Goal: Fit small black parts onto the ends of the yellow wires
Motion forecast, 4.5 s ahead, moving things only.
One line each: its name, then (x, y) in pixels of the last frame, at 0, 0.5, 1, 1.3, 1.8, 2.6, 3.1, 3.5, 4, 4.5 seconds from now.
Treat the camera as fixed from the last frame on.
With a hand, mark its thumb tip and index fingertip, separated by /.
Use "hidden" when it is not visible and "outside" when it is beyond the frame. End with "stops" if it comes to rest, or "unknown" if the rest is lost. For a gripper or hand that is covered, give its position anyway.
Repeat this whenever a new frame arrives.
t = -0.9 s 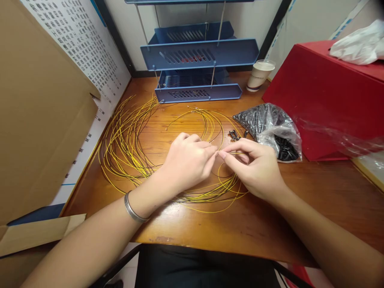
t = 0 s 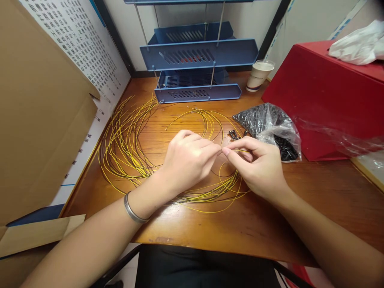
yellow and black wire pair: (222, 150) (220, 150) (220, 150) (224, 149) (223, 149) (223, 148) (222, 148) (223, 148) (224, 147) (210, 187)
plastic bag of black parts: (271, 130) (271, 130) (271, 130) (271, 130) (271, 130) (271, 130) (271, 130) (271, 130) (271, 130) (289, 143)
left hand: (218, 151)/(217, 153) (217, 149)/(210, 155) (214, 147)/(206, 150) (221, 152)/(220, 150) (218, 149)/(216, 153) (220, 151)/(215, 151) (220, 149)/(212, 153) (221, 151)/(213, 152) (221, 148)/(209, 139) (281, 132)/(284, 137)
right hand: (226, 150)/(224, 153) (224, 152)/(222, 155) (226, 150)/(225, 153) (227, 150)/(226, 153) (227, 150)/(226, 154) (227, 149)/(226, 153) (227, 150)/(227, 154) (227, 149)/(227, 153) (226, 148)/(225, 151) (214, 187)/(214, 191)

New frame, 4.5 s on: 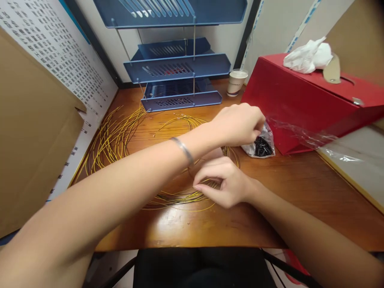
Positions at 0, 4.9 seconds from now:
plastic bag of black parts: (261, 141) (248, 130)
left hand: (253, 132)/(257, 135) (237, 165)/(227, 168)
right hand: (198, 186)/(198, 190) (201, 166)/(206, 171)

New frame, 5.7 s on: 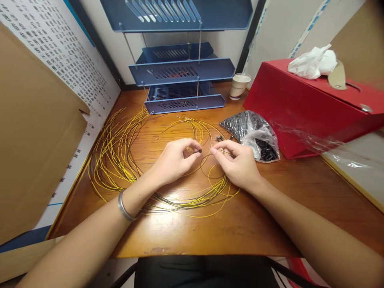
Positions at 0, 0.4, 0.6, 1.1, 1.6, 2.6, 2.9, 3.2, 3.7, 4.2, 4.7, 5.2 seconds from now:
small black connector part: (199, 150) (203, 151) (203, 150) (202, 152) (201, 153) (204, 155) stops
left hand: (201, 154)/(201, 152) (209, 156)/(205, 151) (208, 154)/(205, 151) (206, 156)/(207, 152) (203, 157)/(206, 153) (207, 158)/(209, 156) (205, 160)/(211, 157) (205, 161)/(212, 154) (204, 163)/(213, 156) (205, 162)/(209, 157) stops
right hand: (212, 151)/(212, 153) (217, 147)/(216, 151) (217, 148)/(217, 152) (214, 153)/(214, 155) (213, 154)/(213, 156) (214, 157)/(212, 159) (213, 161)/(213, 163) (213, 162)/(213, 164) (213, 164)/(213, 165) (215, 157)/(215, 160) (215, 155)/(217, 157) (213, 156)/(213, 158)

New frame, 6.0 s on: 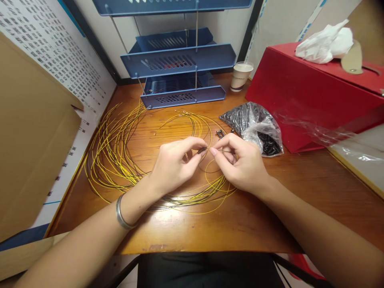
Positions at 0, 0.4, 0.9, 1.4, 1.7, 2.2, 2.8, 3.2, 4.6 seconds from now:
yellow and black wire pair: (209, 149) (211, 146) (212, 146) (210, 155) (197, 180) (195, 190) (194, 188) (193, 188) (200, 185)
left hand: (202, 154)/(206, 149) (206, 152)/(207, 137) (205, 152)/(209, 143) (203, 148)/(201, 138) (233, 138)/(235, 139) (267, 137)/(273, 140) (262, 138)/(268, 138) (263, 137)/(270, 137) (258, 128)/(260, 129)
right hand: (214, 151)/(216, 154) (216, 148)/(219, 152) (216, 149)/(218, 152) (213, 158)/(215, 161) (204, 182)/(204, 186) (203, 190)/(200, 193) (201, 188)/(199, 190) (201, 188)/(198, 190) (203, 181)/(203, 184)

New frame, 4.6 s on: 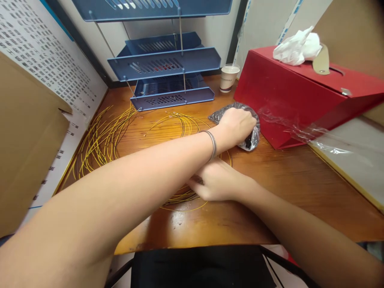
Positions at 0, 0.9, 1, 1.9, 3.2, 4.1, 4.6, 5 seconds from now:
yellow and black wire pair: (187, 183) (189, 172) (189, 167) (200, 145) (200, 145) (196, 149) (197, 148) (198, 147)
left hand: (244, 127)/(246, 128) (209, 120)/(208, 121) (196, 125)/(197, 124) (192, 146)/(193, 144) (193, 146)/(193, 145) (197, 142)/(187, 158) (195, 145)/(189, 157) (196, 147)/(192, 154)
right hand: (190, 179)/(191, 183) (196, 175)/(195, 178) (196, 170)/(196, 172) (204, 145)/(208, 150) (204, 145)/(208, 150) (202, 150)/(206, 153) (202, 150)/(206, 154) (203, 148)/(205, 151)

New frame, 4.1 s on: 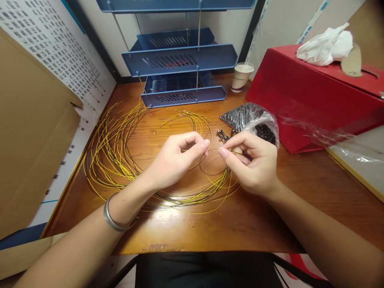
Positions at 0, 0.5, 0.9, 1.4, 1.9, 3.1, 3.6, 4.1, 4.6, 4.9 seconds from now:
left hand: (220, 143)/(206, 159) (216, 146)/(208, 158) (218, 148)/(211, 155) (216, 152)/(211, 154) (214, 152)/(211, 153) (212, 147)/(210, 149) (211, 147)/(209, 149) (210, 148)/(207, 151) (219, 155)/(213, 151) (216, 149)/(213, 156)

